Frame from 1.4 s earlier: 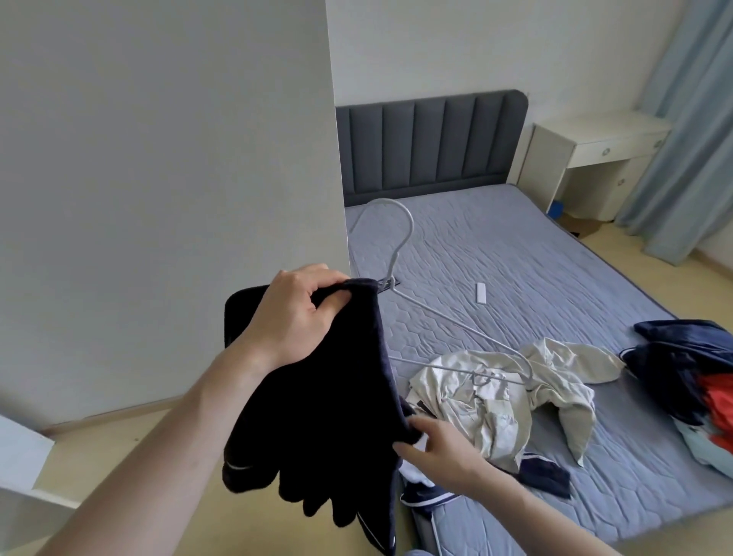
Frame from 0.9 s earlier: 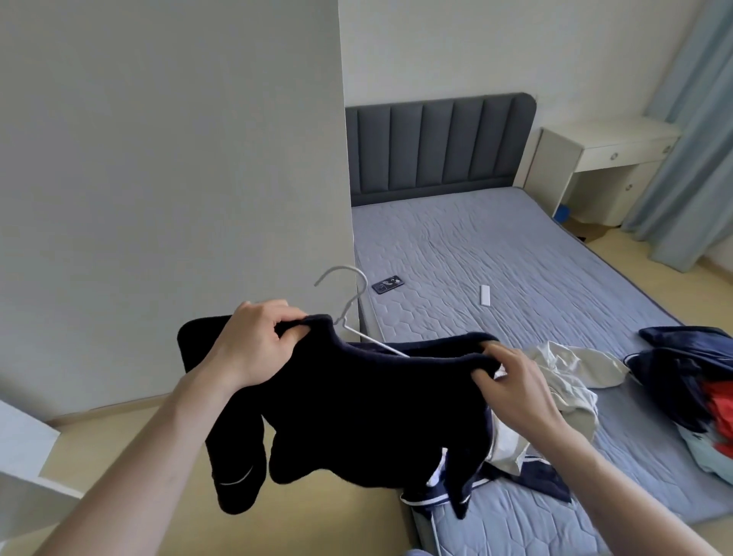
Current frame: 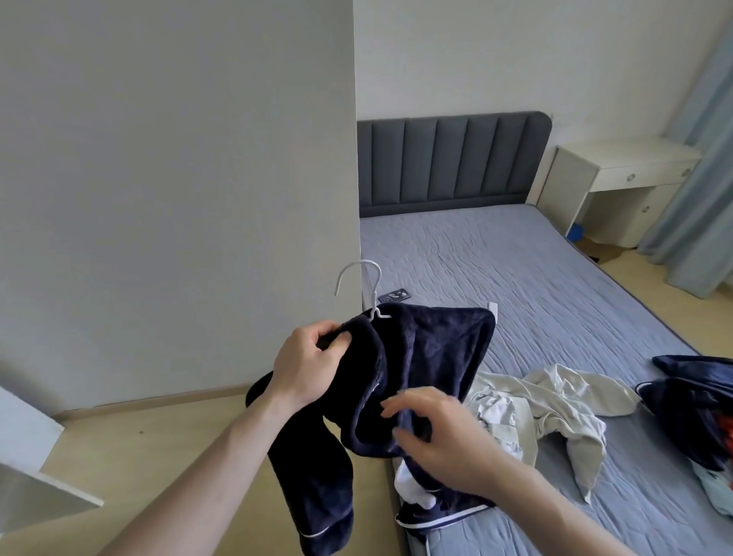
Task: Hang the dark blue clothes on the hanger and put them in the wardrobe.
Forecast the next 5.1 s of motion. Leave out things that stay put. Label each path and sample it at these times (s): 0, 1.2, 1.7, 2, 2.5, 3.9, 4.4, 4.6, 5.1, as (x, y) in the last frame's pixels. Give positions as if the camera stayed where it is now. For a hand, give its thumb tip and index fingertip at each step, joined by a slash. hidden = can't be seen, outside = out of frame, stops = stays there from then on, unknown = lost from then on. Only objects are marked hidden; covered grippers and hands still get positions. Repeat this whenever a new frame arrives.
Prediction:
dark blue velvet top: (384, 384) (443, 405) (330, 457) (204, 511) outside outside outside outside outside
white wire hanger: (376, 312) (388, 312) (260, 356) (94, 419) outside hidden hidden hidden hidden
left hand: (347, 332)/(352, 337) (373, 328)/(386, 329) (224, 415)/(202, 385) outside outside unknown
right hand: (398, 431)/(383, 412) (439, 328)/(449, 338) (304, 376)/(302, 391) (152, 437)/(153, 460) outside outside outside outside outside

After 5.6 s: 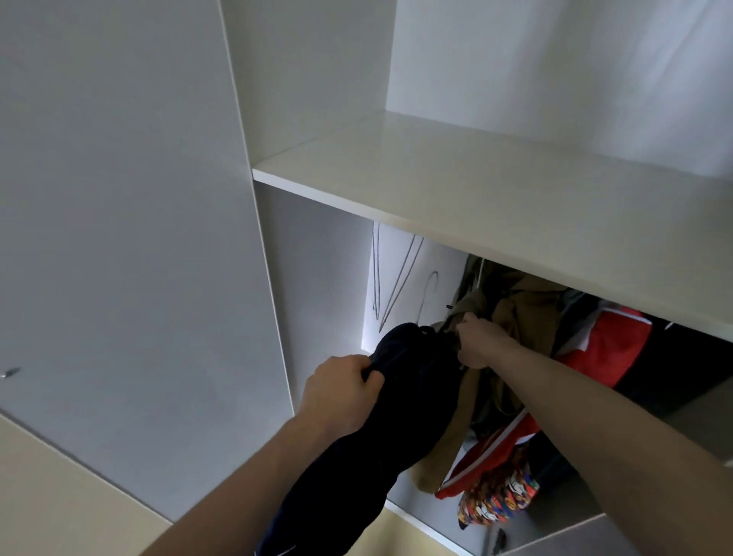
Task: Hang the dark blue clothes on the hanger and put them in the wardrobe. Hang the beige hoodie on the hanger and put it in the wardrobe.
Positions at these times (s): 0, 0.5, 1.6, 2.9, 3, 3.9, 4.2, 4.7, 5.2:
dark blue velvet top: (372, 436) (383, 407) (408, 371) (401, 353) (401, 353) (401, 353) (401, 353) hidden hidden
white wire hanger: (420, 315) (431, 274) hidden hidden hidden (461, 268) hidden hidden hidden
white wire hanger: hidden hidden hidden (389, 283) (388, 281) outside outside hidden hidden
left hand: (372, 370)/(356, 389) (397, 330)/(391, 347) (435, 296)/(431, 308) (389, 295)/(386, 304) (387, 294)/(383, 304) outside outside unknown
right hand: (464, 351)/(464, 330) (472, 353)/(471, 357) (463, 358)/(460, 337) (425, 384)/(432, 362) (423, 391)/(431, 370) outside outside unknown

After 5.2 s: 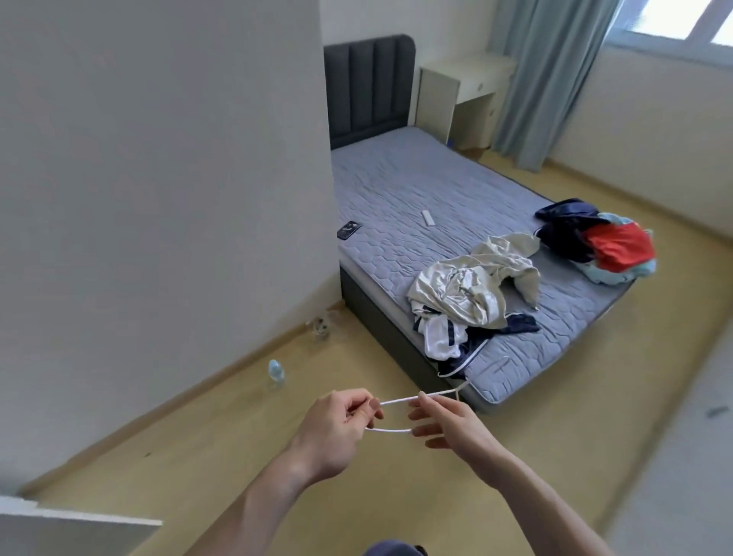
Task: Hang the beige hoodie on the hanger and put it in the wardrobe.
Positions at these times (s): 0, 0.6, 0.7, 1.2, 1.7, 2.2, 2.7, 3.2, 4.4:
white wire hanger: (403, 407) (560, 342) (585, 341) (611, 284) (573, 265) (548, 258) (549, 267) (579, 229) (582, 91)
beige lettered hoodie jacket: (472, 284) (472, 284) (472, 284) (472, 284) (472, 284) (472, 284) (477, 272) (531, 219) (534, 213)
left hand: (375, 398)/(376, 422) (530, 364)/(523, 369) (525, 342)/(520, 347) (517, 280)/(516, 283) (490, 285)/(488, 287) (489, 303)/(490, 304) (495, 287)/(494, 285) (530, 182)/(535, 179) (580, 260)/(553, 243)
right hand: (420, 395)/(409, 407) (556, 341)/(551, 349) (570, 334)/(564, 340) (616, 301)/(606, 300) (588, 274)/(578, 275) (561, 268)/(554, 267) (563, 276)/(558, 274) (576, 242)/(580, 235) (587, 127)/(577, 128)

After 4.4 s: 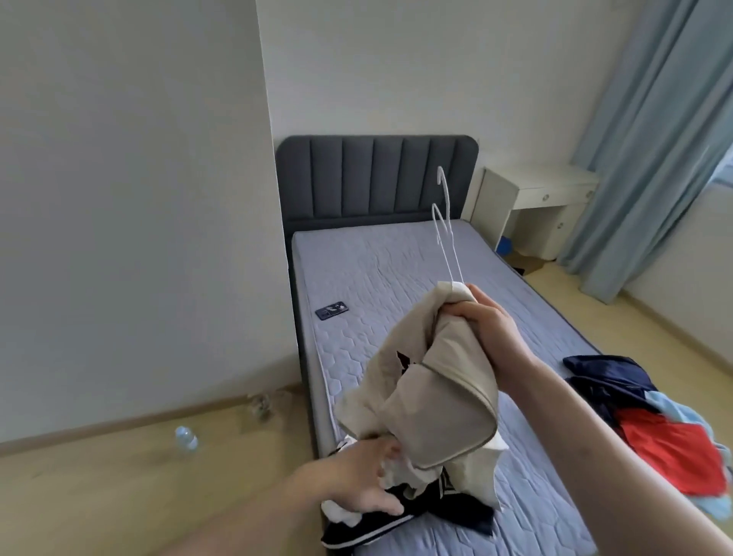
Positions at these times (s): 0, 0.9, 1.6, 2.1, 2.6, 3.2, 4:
white wire hanger: (450, 258) (515, 294) (399, 256) (422, 283) (424, 313) (358, 281) (432, 282)
beige lettered hoodie jacket: (429, 390) (405, 361) (373, 403) (381, 426) (336, 439) (343, 438) (370, 450)
left hand: (405, 511)/(406, 455) (324, 278)/(331, 293) (345, 320)/(342, 332) (314, 406)/(316, 415) (370, 309)/(357, 322) (342, 343)/(303, 361) (287, 392)/(283, 406)
right hand: (446, 311)/(441, 306) (494, 335)/(503, 321) (404, 307)/(395, 314) (436, 340)/(423, 337) (398, 371)/(411, 334) (380, 327)/(391, 346) (454, 327)/(455, 341)

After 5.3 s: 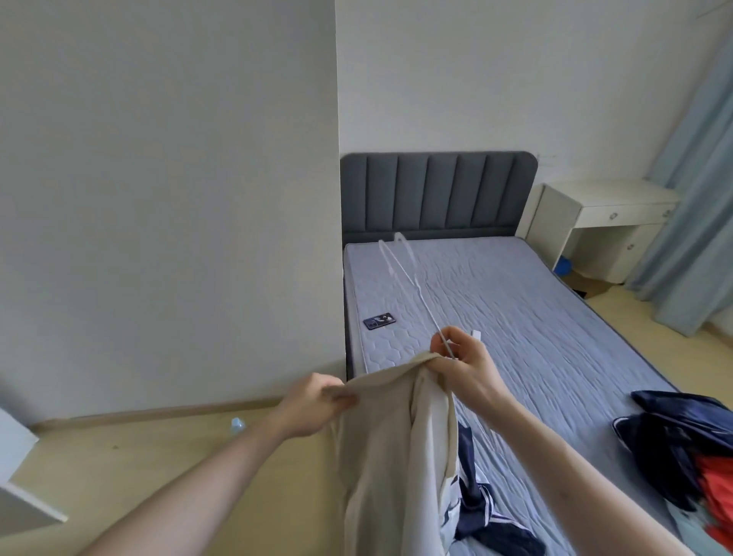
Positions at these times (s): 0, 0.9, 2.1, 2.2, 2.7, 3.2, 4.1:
white wire hanger: (426, 310) (449, 316) (430, 369) (439, 363) (471, 321) (468, 323) (445, 248)
beige lettered hoodie jacket: (395, 453) (337, 419) (370, 427) (374, 431) (386, 359) (372, 368) (341, 360)
left hand: (357, 400)/(339, 410) (319, 275)/(306, 298) (403, 291)/(391, 309) (411, 313)/(399, 327) (411, 317)/(394, 307) (407, 269)/(386, 271) (375, 227)/(340, 244)
right hand: (431, 362)/(437, 360) (490, 340)/(477, 353) (432, 376)/(471, 414) (440, 371)/(473, 413) (467, 327)/(492, 378) (467, 341)/(489, 385) (425, 411)/(423, 427)

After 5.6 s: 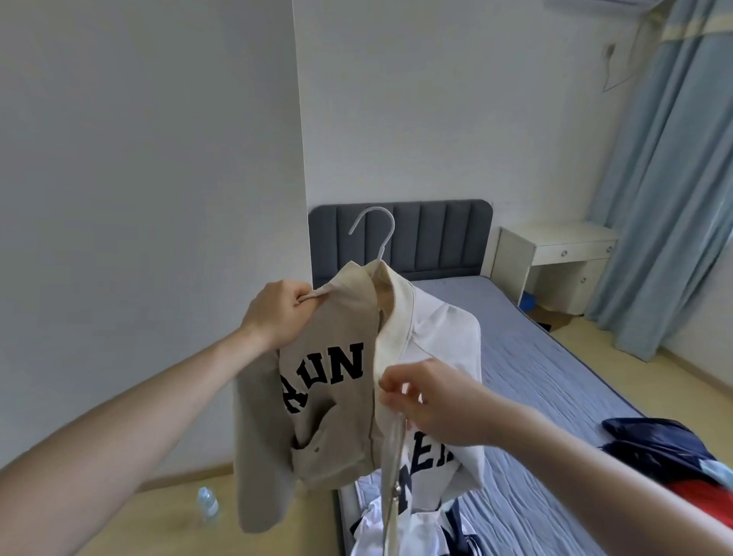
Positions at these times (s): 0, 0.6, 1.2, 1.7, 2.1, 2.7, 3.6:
white wire hanger: (381, 254) (354, 254) (263, 302) outside outside outside hidden
beige lettered hoodie jacket: (366, 390) (344, 397) (296, 429) (80, 502) outside outside hidden
left hand: (324, 291)/(291, 313) (290, 289)/(257, 311) (208, 340)/(169, 363) outside outside unknown
right hand: (383, 392)/(389, 408) (429, 304)/(431, 280) (338, 340)/(355, 359) (129, 394)/(157, 413) outside outside unknown

